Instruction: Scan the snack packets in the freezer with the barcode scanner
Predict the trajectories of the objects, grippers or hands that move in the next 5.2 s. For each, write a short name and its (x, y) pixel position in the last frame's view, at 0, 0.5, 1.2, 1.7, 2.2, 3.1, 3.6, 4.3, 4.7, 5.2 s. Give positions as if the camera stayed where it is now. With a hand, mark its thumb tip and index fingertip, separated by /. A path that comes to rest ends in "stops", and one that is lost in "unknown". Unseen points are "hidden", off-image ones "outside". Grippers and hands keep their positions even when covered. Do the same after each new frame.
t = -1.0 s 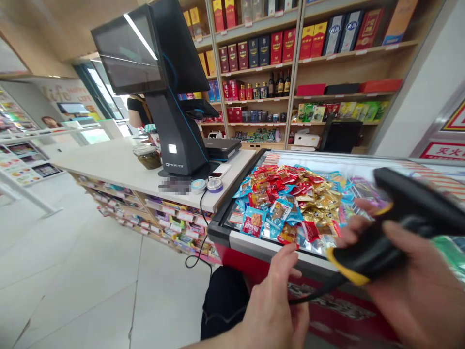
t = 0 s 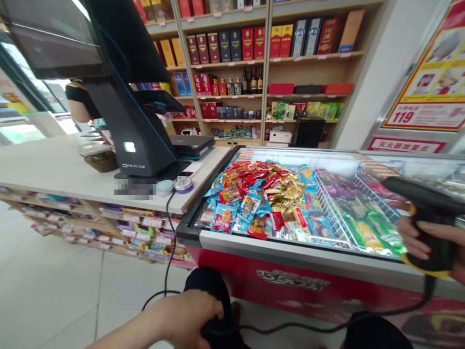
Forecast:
black and yellow barcode scanner: (432, 221) (359, 222) (354, 216) (352, 206) (333, 191) (310, 196) (311, 204) (318, 211) (326, 229) (318, 222)
red snack packet: (288, 219) (288, 219) (288, 219) (308, 204) (304, 181) (283, 169) (283, 169) (289, 172) (290, 197) (291, 199)
left hand: outside/(223, 323) (246, 227)/(240, 192) (272, 214)/(270, 203) (312, 211)/(303, 204) (314, 183)/(303, 182) (287, 169)/(280, 167) (287, 170)/(278, 169) (293, 172)/(284, 171) (290, 198)/(287, 198) (291, 200)/(287, 200)
right hand: (416, 222)/(410, 216) (353, 219)/(341, 211) (348, 216)/(342, 214) (339, 207)/(340, 203) (319, 194)/(327, 191) (304, 207)/(307, 204) (301, 209)/(308, 210) (316, 204)/(313, 214) (316, 227)/(318, 226) (310, 233)/(313, 231)

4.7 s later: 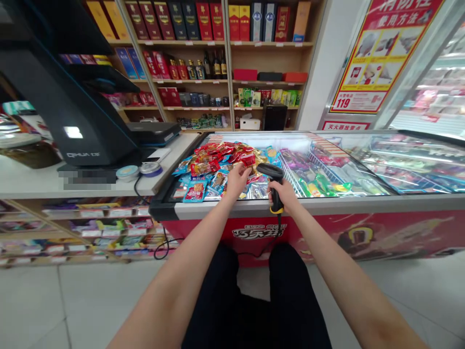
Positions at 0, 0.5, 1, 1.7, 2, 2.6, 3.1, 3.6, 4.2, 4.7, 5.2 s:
black and yellow barcode scanner: (275, 183) (270, 181) (270, 189) (266, 182) (267, 182) outside (311, 151) (301, 145) (307, 165) (300, 171) (293, 172)
red snack packet: (248, 164) (249, 165) (249, 166) (242, 163) (240, 162) (232, 157) (275, 178) (282, 174) (290, 169) (290, 169) hidden
left hand: (250, 168)/(248, 168) (251, 169)/(248, 170) (254, 167)/(249, 167) (249, 163)/(245, 165) (249, 163)/(245, 164) (239, 152)/(233, 154) (277, 173)/(271, 174) unknown
right hand: (267, 183)/(271, 183) (265, 190)/(268, 189) (265, 200)/(268, 196) (262, 193)/(265, 189) (263, 194)/(266, 191) outside (298, 146)/(301, 149) (289, 141)/(294, 149) (297, 162)/(299, 168) (291, 167)/(296, 175) (284, 168)/(287, 174)

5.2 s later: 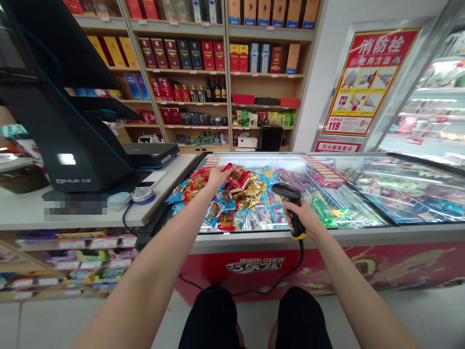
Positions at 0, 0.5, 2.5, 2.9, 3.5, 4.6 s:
black and yellow barcode scanner: (291, 205) (279, 196) (292, 208) (314, 204) (309, 213) (287, 210)
red snack packet: (225, 171) (256, 191) (258, 205) (291, 202) (293, 205) (293, 205)
blue snack packet: (213, 210) (213, 210) (213, 210) (213, 210) (216, 206) (249, 199)
left hand: (233, 171)/(231, 173) (266, 188)/(260, 188) (257, 201)/(256, 200) (281, 203)/(281, 201) (222, 199)/(223, 198) (251, 210)/(248, 206)
right hand: (282, 201)/(286, 206) (265, 200)/(274, 198) (279, 209)/(287, 210) (301, 203)/(308, 203) (297, 211)/(305, 214) (281, 222)/(285, 217)

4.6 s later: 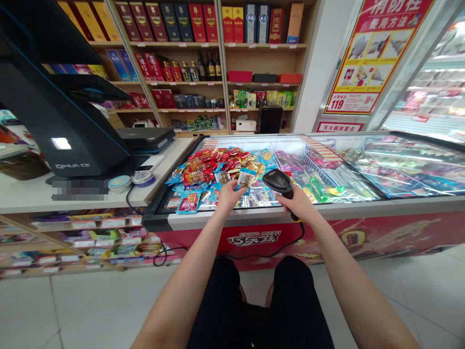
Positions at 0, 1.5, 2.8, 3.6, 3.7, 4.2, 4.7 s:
black and yellow barcode scanner: (281, 187) (315, 179) (301, 191) (276, 192) (275, 190) (276, 191) (282, 190)
blue snack packet: (246, 178) (281, 177) (283, 190) hidden hidden hidden hidden
blue snack packet: (222, 177) (222, 177) (225, 180) (242, 177) (242, 176) (240, 178) (247, 178)
left hand: (247, 189)/(245, 185) (279, 182)/(274, 176) (224, 166)/(228, 162) (240, 178)/(230, 182) (239, 178)/(229, 183) (238, 179)/(228, 183) (244, 179)/(234, 184)
right hand: (275, 198)/(280, 193) (303, 182)/(310, 182) (290, 191)/(298, 197) (263, 194)/(272, 198) (263, 192)/(272, 196) (265, 193)/(274, 201) (271, 192)/(279, 198)

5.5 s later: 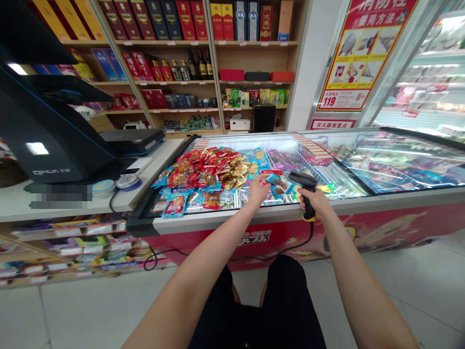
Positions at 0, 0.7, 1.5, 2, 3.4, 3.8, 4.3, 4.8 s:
black and yellow barcode scanner: (307, 190) (270, 192) (242, 198) (239, 193) (289, 185) (306, 185) (307, 186) (290, 188)
blue snack packet: (278, 185) (272, 189) (262, 194) (262, 194) hidden hidden hidden hidden
red snack packet: hidden (180, 181) (176, 184) (178, 180) (254, 184) (275, 181) (288, 181) (276, 180)
left hand: (270, 186)/(269, 178) (189, 184)/(192, 175) (193, 177)/(187, 178) (209, 178)/(203, 180) (261, 182)/(258, 181) (276, 189)/(268, 177) (290, 191)/(283, 178) (242, 181)/(241, 171)
right hand: (295, 189)/(303, 193) (259, 195)/(267, 198) (231, 203)/(241, 207) (237, 207)/(240, 199) (278, 189)/(286, 191) (294, 188)/(302, 188) (295, 187)/(303, 190) (279, 191)/(287, 193)

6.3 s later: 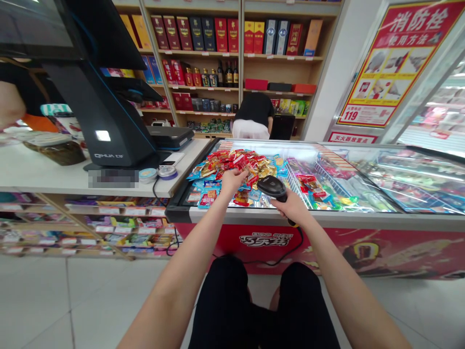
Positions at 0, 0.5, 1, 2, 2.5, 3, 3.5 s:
black and yellow barcode scanner: (275, 191) (277, 191) (279, 191) (332, 188) (341, 195) (335, 195) (316, 194)
red snack packet: (247, 174) (248, 175) (247, 175) (301, 183) (312, 184) (313, 187) hidden
left hand: (249, 172)/(244, 178) (252, 172)/(248, 179) (253, 174)/(249, 180) (300, 186)/(293, 185) (317, 202)/(311, 186) (287, 182)/(284, 169) (196, 168)/(193, 171)
right hand: (269, 202)/(275, 196) (274, 202)/(275, 197) (275, 201)/(277, 198) (323, 190)/(329, 194) (330, 194)/(336, 201) (323, 195)/(330, 201) (304, 196)/(312, 203)

